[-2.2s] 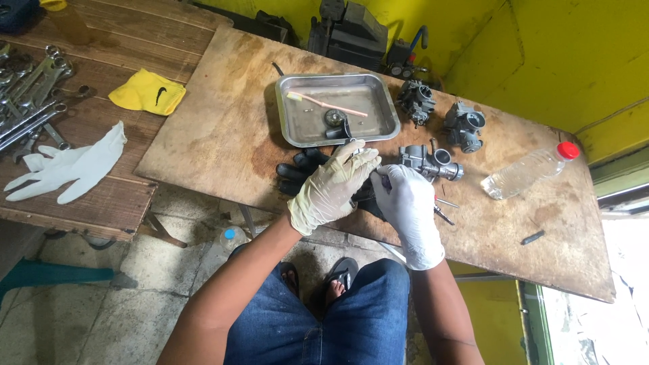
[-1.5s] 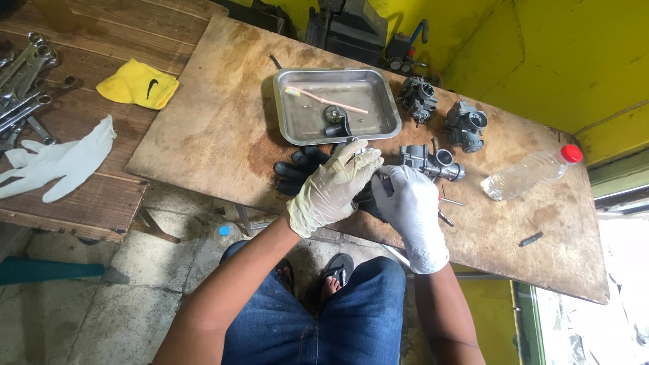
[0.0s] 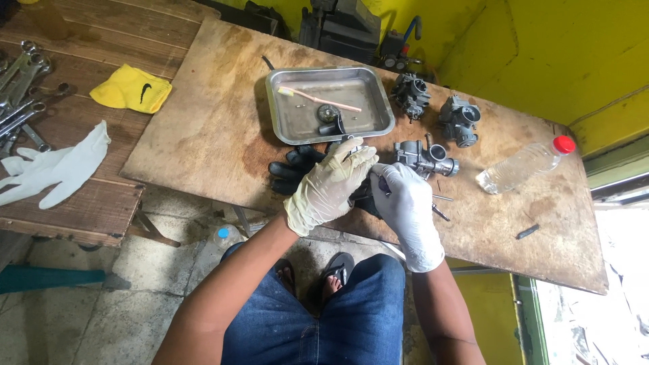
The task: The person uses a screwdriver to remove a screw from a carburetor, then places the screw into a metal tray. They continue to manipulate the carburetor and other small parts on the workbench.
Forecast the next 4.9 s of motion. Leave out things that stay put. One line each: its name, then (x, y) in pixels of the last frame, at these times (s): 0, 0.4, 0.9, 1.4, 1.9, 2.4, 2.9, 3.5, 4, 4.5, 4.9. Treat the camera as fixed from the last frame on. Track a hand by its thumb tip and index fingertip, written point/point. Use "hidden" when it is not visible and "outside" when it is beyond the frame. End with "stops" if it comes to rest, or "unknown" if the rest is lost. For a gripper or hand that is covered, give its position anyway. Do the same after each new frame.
stubby dark blue screwdriver: (383, 185) (382, 184) (382, 184) (382, 184) (383, 185) (385, 187) (385, 185) (387, 187) (403, 177) (387, 121) (378, 105)
right hand: (372, 179)/(374, 172) (374, 180)/(376, 173) (367, 180)/(376, 172) (372, 179)/(374, 172) (373, 179)/(377, 172) (374, 180)/(375, 172) (373, 180)/(377, 171) (376, 178)/(378, 170) (384, 171)/(383, 162) (379, 122)/(387, 112) (354, 103)/(359, 92)

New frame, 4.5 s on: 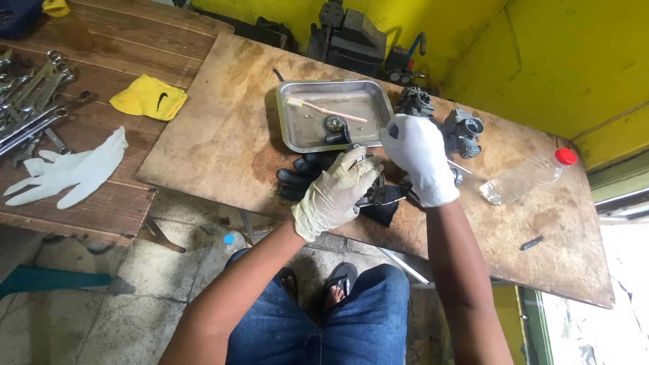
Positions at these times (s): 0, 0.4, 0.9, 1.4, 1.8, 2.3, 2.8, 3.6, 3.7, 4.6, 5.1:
stubby dark blue screwdriver: (392, 132) (384, 117) (404, 209) (396, 208) (392, 205) (388, 207) (392, 205) stops
left hand: (360, 181)/(372, 169) (359, 179)/(376, 167) (361, 184)/(378, 166) (359, 190)/(376, 168) (362, 189)/(382, 168) (368, 186)/(382, 175) (362, 191)/(379, 175) (361, 193)/(378, 174) (360, 191)/(377, 175) (364, 188)/(381, 173) (356, 203)/(384, 179)
right hand: (385, 133)/(393, 123) (362, 115)/(366, 104) (386, 208)/(386, 194) (376, 205)/(380, 191) (377, 199)/(381, 191) (379, 200)/(378, 191) (377, 200)/(380, 190) (379, 195)/(382, 192) stops

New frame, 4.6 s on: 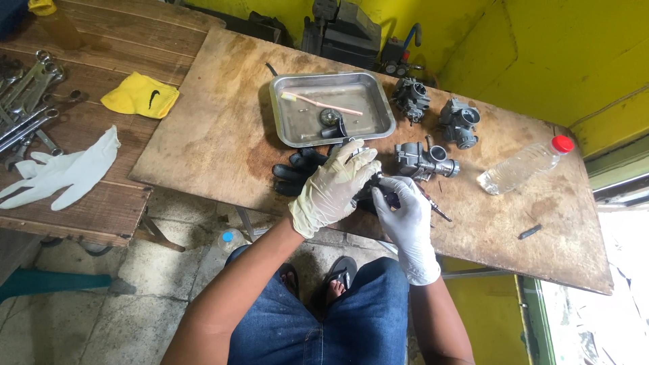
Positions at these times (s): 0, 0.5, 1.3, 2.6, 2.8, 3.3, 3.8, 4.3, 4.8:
left hand: (360, 181)/(377, 165) (353, 196)/(380, 171) stops

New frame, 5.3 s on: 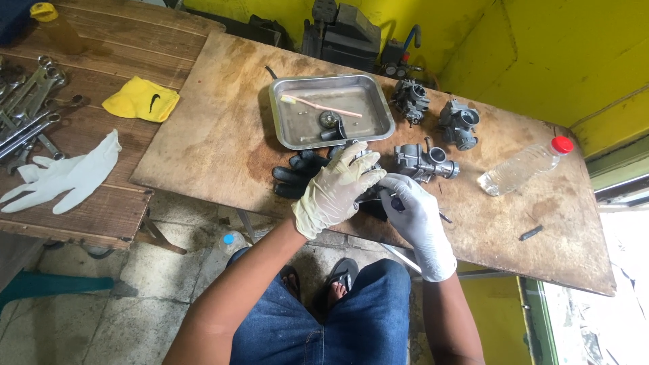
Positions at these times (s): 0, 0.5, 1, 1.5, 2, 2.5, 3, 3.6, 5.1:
stubby dark blue screwdriver: (396, 203) (396, 201) (397, 201) (396, 201) (395, 200) (397, 202) (397, 201) (396, 202) (362, 123)
right hand: (382, 193)/(379, 181) (379, 194)/(378, 184) (382, 192)/(377, 186) (380, 193)/(377, 185) (378, 194)/(378, 185) (380, 192)/(378, 186) (378, 195)/(379, 181) (379, 191)/(373, 185) (356, 128)/(364, 125)

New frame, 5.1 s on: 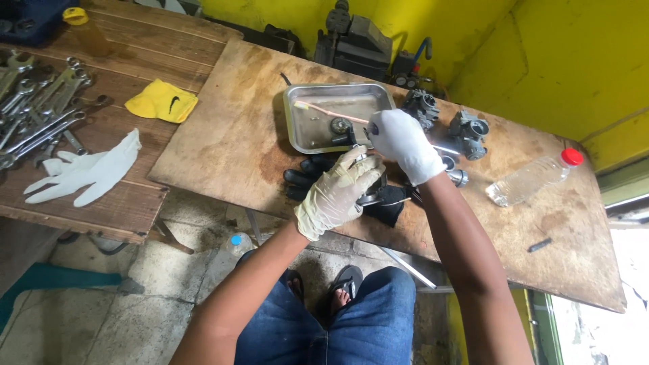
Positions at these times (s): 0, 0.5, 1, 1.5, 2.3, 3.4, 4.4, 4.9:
dark metal carburetor: (371, 185) (367, 184) (366, 187) (365, 186) (346, 181) (347, 183) (350, 183) (352, 173)
stubby dark blue screwdriver: (373, 130) (355, 107) (429, 157) (451, 211) (380, 192) (372, 157) (386, 192) (383, 162)
small metal screw: (366, 133) (345, 133) (323, 133) stops
left hand: (358, 200)/(381, 173) (355, 199)/(378, 173) (353, 193)/(376, 169) (350, 200)/(379, 163) (334, 204)/(355, 153) (354, 203)/(349, 179) (350, 186)/(347, 179) (294, 151)/(320, 149)
right hand: (367, 134)/(374, 132) (338, 121)/(339, 113) (393, 147)/(388, 134) (468, 194)/(463, 187) (367, 193)/(369, 184) (359, 166)/(358, 159) (366, 198)/(372, 180) (372, 172)/(377, 159)

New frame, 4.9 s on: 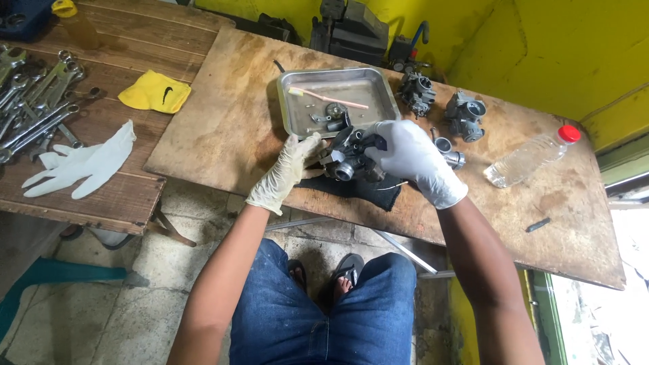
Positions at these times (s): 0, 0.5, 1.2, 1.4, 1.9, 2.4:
stubby dark blue screwdriver: (377, 143) (368, 148) (383, 148) (386, 148) (381, 149) (430, 138)
left hand: (288, 136)/(315, 134) (324, 152)/(332, 130) (354, 183)/(346, 144) (352, 183)/(342, 145) (354, 186)/(330, 127) (351, 189)/(341, 129)
right hand: (366, 153)/(371, 141) (356, 163)/(358, 150) (362, 148)/(366, 143) (361, 147)/(368, 142) (362, 160)/(359, 136) (396, 126)/(396, 116)

